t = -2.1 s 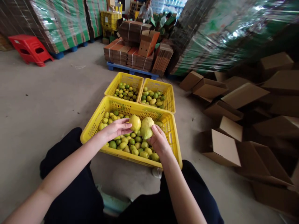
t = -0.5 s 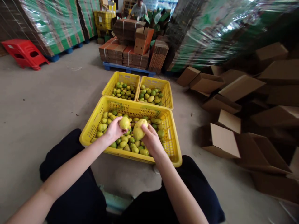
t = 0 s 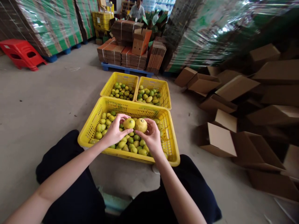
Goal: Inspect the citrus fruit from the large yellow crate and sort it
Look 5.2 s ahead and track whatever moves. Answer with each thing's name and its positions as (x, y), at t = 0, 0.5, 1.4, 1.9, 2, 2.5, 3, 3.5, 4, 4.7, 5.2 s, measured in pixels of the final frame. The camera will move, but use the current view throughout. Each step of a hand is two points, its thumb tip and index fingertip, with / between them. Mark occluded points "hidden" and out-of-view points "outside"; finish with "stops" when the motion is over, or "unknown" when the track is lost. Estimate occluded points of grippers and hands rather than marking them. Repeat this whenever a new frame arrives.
small smooth yellow lemon: (129, 124) (127, 125) (120, 128) (122, 125) (122, 125) (120, 123) (128, 125) (129, 123) (129, 120) (125, 125) (118, 125)
large oblong yellow-green lemon: (141, 125) (137, 132) (143, 133) (148, 130) (148, 130) (144, 130) (140, 129) (143, 124) (141, 122) (139, 131) (141, 134)
left hand: (133, 130)/(129, 119) (129, 121)/(129, 120) (125, 121)/(123, 120) (121, 114)/(129, 117) (120, 115)/(128, 118) (119, 117)/(123, 116) (126, 121)/(131, 122) (131, 130)/(131, 117) (127, 123)/(126, 114) (125, 120)/(129, 119) (121, 116)/(124, 122)
right hand: (136, 132)/(144, 121) (138, 126)/(136, 124) (144, 124)/(142, 124) (153, 121)/(148, 122) (153, 120)/(148, 122) (147, 123)/(142, 123) (144, 122)/(137, 129) (137, 130)/(147, 119) (139, 131)/(147, 115) (141, 124)/(139, 123) (143, 122)/(139, 126)

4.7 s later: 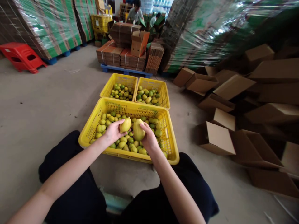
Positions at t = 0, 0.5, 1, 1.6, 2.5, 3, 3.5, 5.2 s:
small smooth yellow lemon: (125, 125) (118, 124) (118, 122) (123, 123) (123, 145) hidden hidden hidden
large oblong yellow-green lemon: (138, 130) (141, 133) (145, 127) (137, 127) (161, 132) (144, 141) (139, 126) hidden
left hand: (124, 120)/(129, 119) (120, 116)/(124, 122) (117, 114)/(122, 110) (118, 112)/(127, 108) (119, 124)/(120, 125) (109, 133)/(106, 138) (105, 139)/(105, 143) (105, 141)/(104, 145)
right hand: (140, 123)/(139, 123) (142, 122)/(138, 125) (150, 120)/(148, 114) (143, 116)/(141, 115) (163, 127)/(159, 124) (142, 135)/(142, 132) (145, 117)/(143, 117) unknown

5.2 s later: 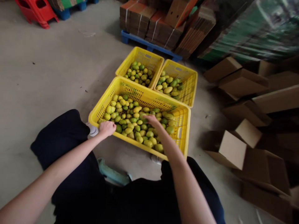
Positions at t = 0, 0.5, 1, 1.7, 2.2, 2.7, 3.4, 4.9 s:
large green lemon: hidden (171, 135) (181, 136) (164, 129) (166, 125) (178, 116) (170, 123) (162, 121)
large bumpy yellow lemon: hidden hidden hidden (141, 115) (144, 113) (154, 117) (149, 116) (143, 108)
left hand: (114, 124)/(112, 126) (131, 132)/(133, 132) (131, 136)/(134, 135) (143, 125)/(143, 109) (146, 123)/(148, 105) (150, 125)/(154, 107) (149, 129)/(149, 109) (149, 103)/(147, 101)

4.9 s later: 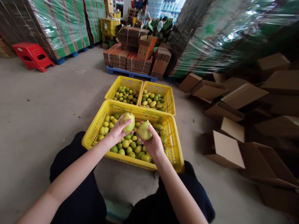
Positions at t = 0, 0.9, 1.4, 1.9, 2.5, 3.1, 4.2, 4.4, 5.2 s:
large green lemon: (144, 131) (151, 136) hidden hidden (136, 134) (134, 131) (133, 125) (136, 125) (129, 129)
large bumpy yellow lemon: (128, 123) (126, 126) (129, 131) (134, 143) (152, 138) (148, 137) (149, 130) (154, 127) (153, 135)
left hand: (131, 118)/(131, 117) (125, 115)/(133, 118) (127, 122)/(134, 122) unknown
right hand: (149, 124)/(143, 125) (153, 123)/(146, 127) (136, 129)/(136, 122) (125, 147)/(134, 131) (145, 142)/(152, 130) (150, 130)/(150, 130) (152, 124)/(146, 126) (148, 133)/(159, 122) (158, 125)/(149, 125)

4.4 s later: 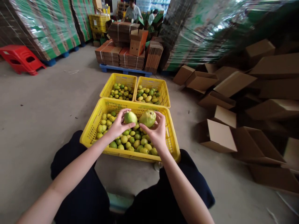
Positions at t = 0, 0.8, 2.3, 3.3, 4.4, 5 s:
large green lemon: (130, 118) (124, 123) (124, 123) (124, 124) (122, 122) (117, 120)
large bumpy yellow lemon: (148, 119) (147, 126) (140, 125) (140, 125) (137, 124) (139, 121)
left hand: (133, 123)/(130, 112) (125, 114)/(131, 114) (122, 113)/(126, 109) (122, 114)/(126, 110) (121, 117)/(124, 113) (115, 115)/(120, 111)
right hand: (142, 124)/(152, 113) (151, 116)/(143, 117) (143, 115)/(142, 115) (143, 115)/(142, 115) (140, 119)/(137, 117) (145, 115)/(137, 114)

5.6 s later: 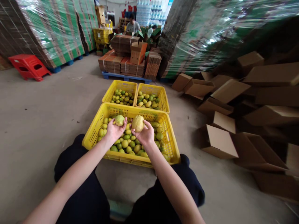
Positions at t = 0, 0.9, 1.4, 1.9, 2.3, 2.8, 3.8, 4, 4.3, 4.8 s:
large green lemon: (119, 121) (123, 121) (127, 208) (123, 96) hidden hidden hidden hidden hidden hidden
large bumpy yellow lemon: (138, 123) (141, 123) (166, 138) (175, 149) (155, 157) hidden hidden hidden hidden hidden
left hand: (116, 118)/(123, 115) (122, 115)/(127, 113) (135, 218)/(130, 209) (112, 101)/(114, 107) (117, 148)/(114, 153) stops
right hand: (143, 120)/(138, 118) (144, 119)/(140, 115) (168, 131)/(165, 131) (177, 140)/(173, 141) (152, 148)/(150, 151) unknown

